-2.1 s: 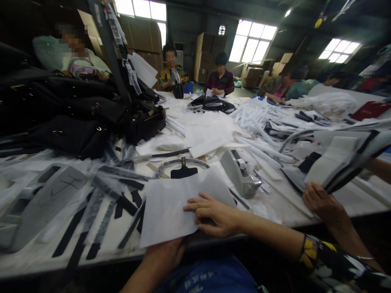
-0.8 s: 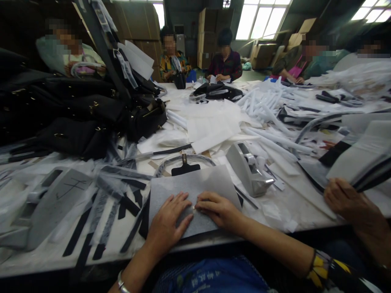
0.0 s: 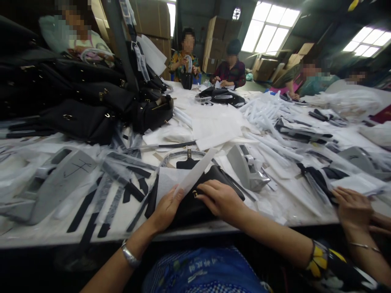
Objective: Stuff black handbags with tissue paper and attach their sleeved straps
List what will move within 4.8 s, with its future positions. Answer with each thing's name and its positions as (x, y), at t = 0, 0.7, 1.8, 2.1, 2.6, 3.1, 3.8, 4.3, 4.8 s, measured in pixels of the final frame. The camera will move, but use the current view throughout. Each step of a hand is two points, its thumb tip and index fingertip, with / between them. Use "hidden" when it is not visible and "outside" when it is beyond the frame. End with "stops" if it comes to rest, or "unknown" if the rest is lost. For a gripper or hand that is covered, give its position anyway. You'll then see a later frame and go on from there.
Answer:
translucent tissue sheet: (180, 179) (175, 184) (192, 188) (192, 188) (193, 188) (191, 187) (191, 189) stops
left hand: (183, 190)/(190, 184) (186, 195)/(193, 183) (194, 216)/(205, 202) (196, 218)/(205, 204) (197, 218)/(205, 205) (194, 230)/(203, 203) (186, 211)/(198, 205) (187, 223)/(196, 203) (189, 230)/(196, 204)
right hand: (199, 198)/(196, 194) (190, 190)/(196, 197) (210, 203)/(199, 194) (212, 207)/(199, 200) (213, 211)/(199, 203) (212, 208)/(199, 201) (211, 207)/(197, 199) (211, 207)/(197, 197) (210, 212)/(197, 196)

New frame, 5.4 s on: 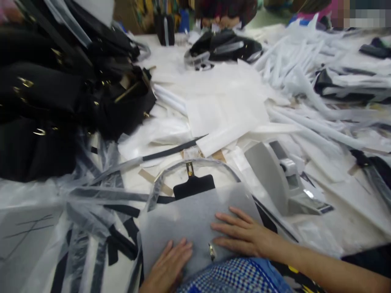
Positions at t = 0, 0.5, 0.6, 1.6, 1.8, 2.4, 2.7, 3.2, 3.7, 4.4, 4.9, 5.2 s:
black handbag: (199, 226) (199, 227) (201, 227) (207, 239) (206, 240) (207, 247) (208, 244) (208, 247) (207, 248) (207, 244) (206, 246) (205, 242)
translucent tissue sheet: (199, 228) (201, 221) (204, 225) (214, 255) (220, 284) outside outside outside stops
left hand: (179, 276)/(195, 260) (188, 236)/(187, 219) (185, 240)/(186, 232) (212, 280)/(214, 243) (212, 284)/(215, 246) (214, 282)/(215, 248) (217, 289)/(212, 255) outside outside outside/(227, 289) outside outside
right hand: (234, 251)/(217, 245) (225, 221)/(216, 208) (228, 218)/(222, 214) (218, 211)/(203, 196) (211, 205)/(203, 188) (220, 260)/(206, 256) (227, 265)/(211, 263) (225, 267)/(211, 259) (228, 269)/(209, 260) (224, 265)/(209, 254) (213, 263)/(212, 260) (210, 259)/(208, 251)

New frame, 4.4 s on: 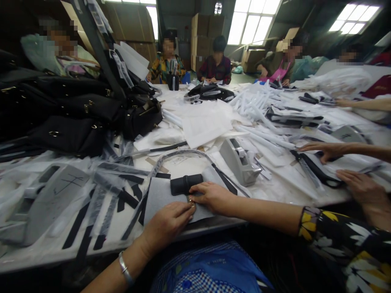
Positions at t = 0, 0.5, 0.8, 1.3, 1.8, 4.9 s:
folded white foam pad: (209, 135) (209, 135) (209, 135) (204, 139) (175, 205) (207, 216)
right hand: (197, 203)/(188, 199) (190, 202)/(190, 202) (188, 203)/(188, 201) (211, 140)/(203, 136) (195, 191)/(178, 185) (235, 201)/(229, 196)

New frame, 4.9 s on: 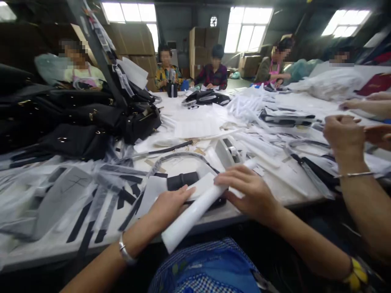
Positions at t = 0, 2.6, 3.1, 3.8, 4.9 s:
black handbag: (183, 191) (186, 186) (182, 184) (178, 183) hidden
translucent tissue sheet: (158, 191) (162, 185) (155, 190) (150, 191) hidden
folded white foam pad: (199, 208) (192, 178) (180, 174) (174, 171) hidden
clear plastic strip: hidden (242, 193) (231, 189) (221, 209) (218, 194)
left hand: (187, 203)/(194, 188) (184, 203)/(185, 188) (179, 195)/(175, 177) (176, 192)/(166, 174) unknown
right hand: (220, 190)/(214, 185) (214, 219)/(214, 206) (230, 187)/(229, 186) (219, 209)/(215, 207) (204, 161)/(201, 151)

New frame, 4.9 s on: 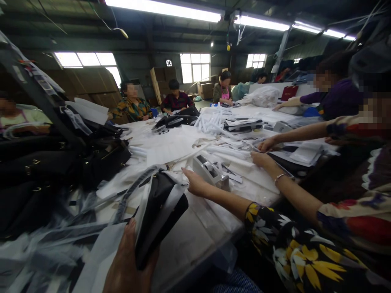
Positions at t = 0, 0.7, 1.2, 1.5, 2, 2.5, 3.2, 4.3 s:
folded white foam pad: hidden (155, 235) (165, 243) (165, 242) (165, 241) (165, 241) (163, 238) (164, 236)
clear plastic strip: (205, 220) hidden hidden hidden (172, 178) (188, 205) (205, 243) (207, 245)
right hand: (182, 185)/(177, 176) (185, 271)/(178, 263) unknown

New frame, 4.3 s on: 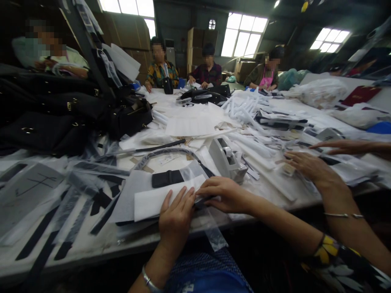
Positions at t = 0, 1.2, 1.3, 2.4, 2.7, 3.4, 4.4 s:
clear plastic strip: (209, 220) (212, 233) (212, 234) (197, 190) (196, 188) (199, 185) (200, 185)
left hand: (194, 203)/(196, 194) (191, 203)/(198, 192) (191, 203)/(199, 191) (190, 204)/(194, 195) (188, 203)/(196, 192) (185, 203)/(196, 191) (190, 204)/(197, 192)
right hand: (201, 198)/(194, 192) (221, 245)/(208, 221) (219, 238)/(207, 225) (194, 185)/(190, 186) (192, 186)/(191, 176) (231, 152)/(234, 159) (246, 175)/(247, 180)

